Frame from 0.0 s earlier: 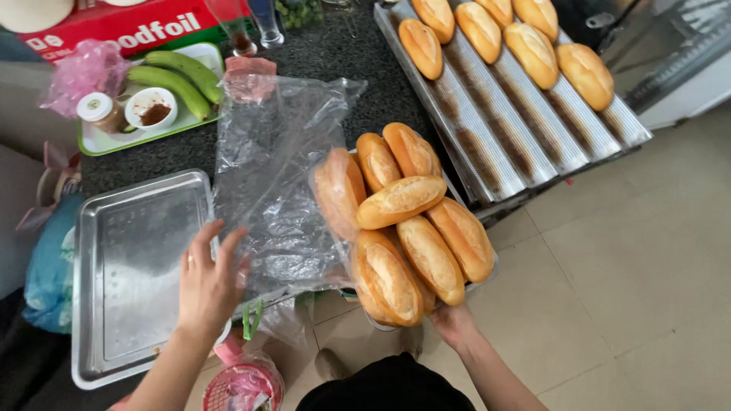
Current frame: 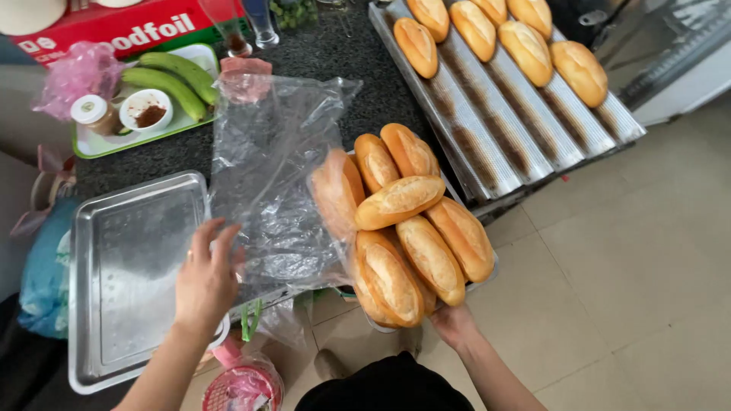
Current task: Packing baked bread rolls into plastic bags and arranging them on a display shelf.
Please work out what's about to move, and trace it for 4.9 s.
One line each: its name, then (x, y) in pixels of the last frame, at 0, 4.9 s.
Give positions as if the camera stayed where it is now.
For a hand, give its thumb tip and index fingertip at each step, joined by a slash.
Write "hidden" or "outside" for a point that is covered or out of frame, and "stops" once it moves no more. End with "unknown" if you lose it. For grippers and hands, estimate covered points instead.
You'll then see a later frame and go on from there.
clear plastic bag: (281, 183) (260, 137)
left hand: (241, 252)/(236, 234) (286, 239)/(278, 238)

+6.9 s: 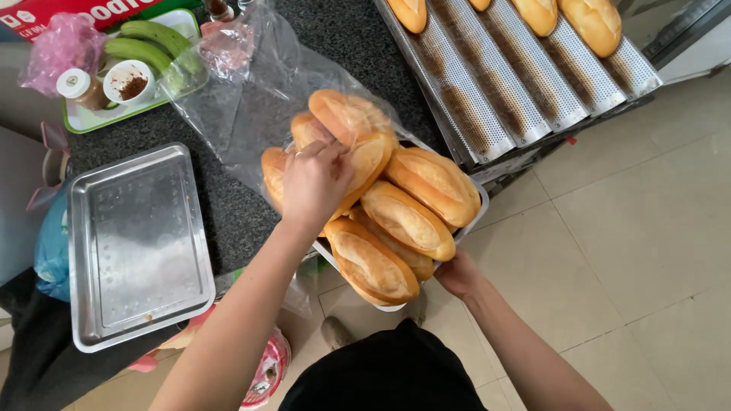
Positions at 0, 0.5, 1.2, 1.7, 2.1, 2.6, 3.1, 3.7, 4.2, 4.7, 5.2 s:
metal tray piled with bread rolls: (371, 200) (371, 192) (340, 154) (311, 117) (302, 82) (240, 78) (76, 195) outside outside outside outside
clear plastic bag: (280, 108) (309, 112) (312, 135) (302, 152) (295, 113) (277, 117) (132, 213) outside outside outside outside
left hand: (347, 165)/(345, 152) (372, 184)/(375, 172) (413, 219)/(414, 207) (419, 241)/(424, 229) (361, 237)/(372, 223) (209, 297)/(232, 272) (219, 349)/(191, 325) outside outside outside outside
right hand: (442, 241)/(428, 234) (433, 244)/(420, 234) (404, 207)/(382, 202) (370, 176)/(357, 174) (365, 170)/(360, 163) (328, 149)/(317, 142) (266, 267)/(269, 260) outside outside outside outside

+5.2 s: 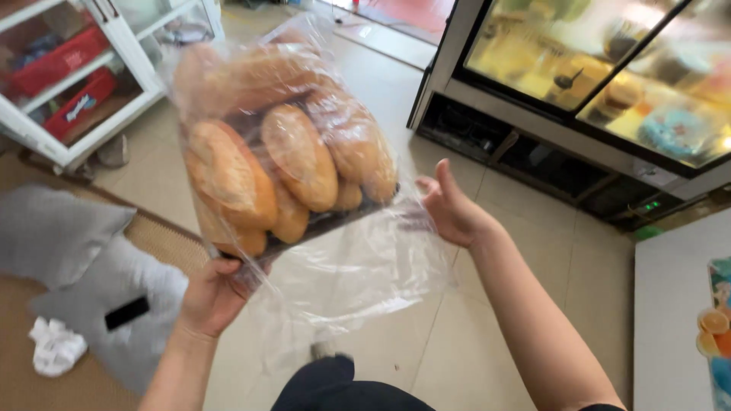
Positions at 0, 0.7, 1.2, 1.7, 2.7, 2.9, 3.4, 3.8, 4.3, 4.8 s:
metal tray piled with bread rolls: (286, 148) (353, 18) outside outside outside outside outside outside outside outside
clear plastic bag: (306, 183) (354, 44) outside outside outside outside outside outside outside outside
left hand: (234, 263)/(252, 239) (304, 74)/(316, 73) outside outside outside outside outside outside outside outside
right hand: (443, 166)/(410, 184) (401, 79)/(399, 82) (400, 0)/(396, 1) outside outside outside outside outside outside outside

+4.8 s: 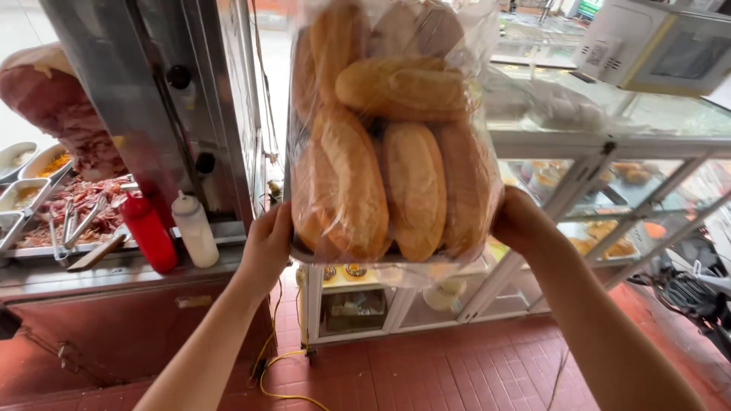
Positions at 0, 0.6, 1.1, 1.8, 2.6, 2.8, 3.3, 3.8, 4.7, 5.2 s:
metal tray piled with bread rolls: (394, 137) (234, 29) (41, 157) (47, 119) (140, 65) (160, 43) (160, 43) hidden hidden hidden
clear plastic bag: (394, 140) (240, 36) (46, 161) (43, 115) (137, 62) (158, 40) (158, 40) hidden hidden hidden
left hand: (288, 206)/(309, 211) (149, 94)/(147, 73) outside outside (68, 117)/(48, 113) (77, 94)/(49, 84) (239, 212)/(235, 201) (267, 254)/(259, 245) outside outside
right hand: (484, 194)/(468, 187) (323, 8)/(303, 1) (173, 100)/(149, 102) (173, 101)/(155, 101) (226, 57)/(212, 66) (249, 38)/(238, 33) (314, 154)/(312, 154) (284, 216)/(285, 217) outside outside

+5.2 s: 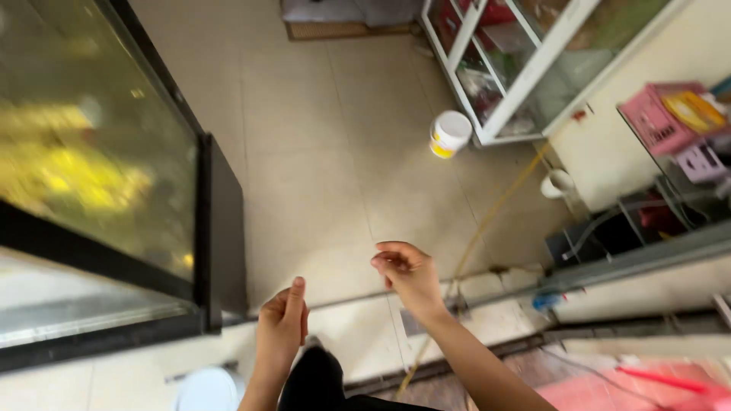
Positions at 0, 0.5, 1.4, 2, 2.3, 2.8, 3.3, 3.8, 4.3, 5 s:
left hand: (298, 281)/(298, 320) (228, 26)/(228, 51) outside outside outside outside outside outside outside outside
right hand: (375, 263)/(376, 254) (339, 25)/(346, 23) (309, 16)/(311, 31) outside outside outside outside outside outside outside

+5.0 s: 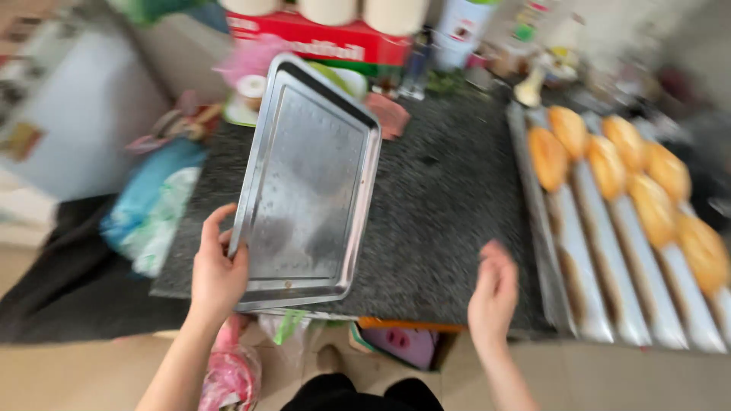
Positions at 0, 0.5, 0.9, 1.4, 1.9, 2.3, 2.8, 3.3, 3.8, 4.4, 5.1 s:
shallow steel tray: (306, 188) outside outside (144, 287) (407, 269) (429, 251) (438, 246) stops
golden bread roll: (548, 158) (548, 158) (548, 158) (548, 158) (548, 158) (548, 158) (542, 181) (467, 195) (384, 208) (363, 212) (370, 212)
golden bread roll: (568, 131) (568, 131) (568, 131) (568, 131) (568, 131) (568, 131) (568, 131) (568, 131) (568, 131) (568, 131) (456, 175)
left hand: (245, 245)/(231, 212) outside outside (119, 397)/(71, 368) (338, 291)/(338, 263) (370, 281)/(365, 255) (365, 277)/(352, 260) (370, 257)/(365, 225) (364, 258)/(361, 225) (379, 233)/(379, 201) (383, 232)/(385, 196)
right hand: (489, 263)/(488, 252) (227, 116)/(261, 86) (25, 230)/(50, 191) (363, 187)/(361, 181) (581, 315)/(586, 311) (580, 306)/(585, 299) (540, 199)/(574, 186) (464, 211)/(497, 181) (383, 213)/(396, 192) (512, 162)/(517, 155) (430, 207)/(464, 169)

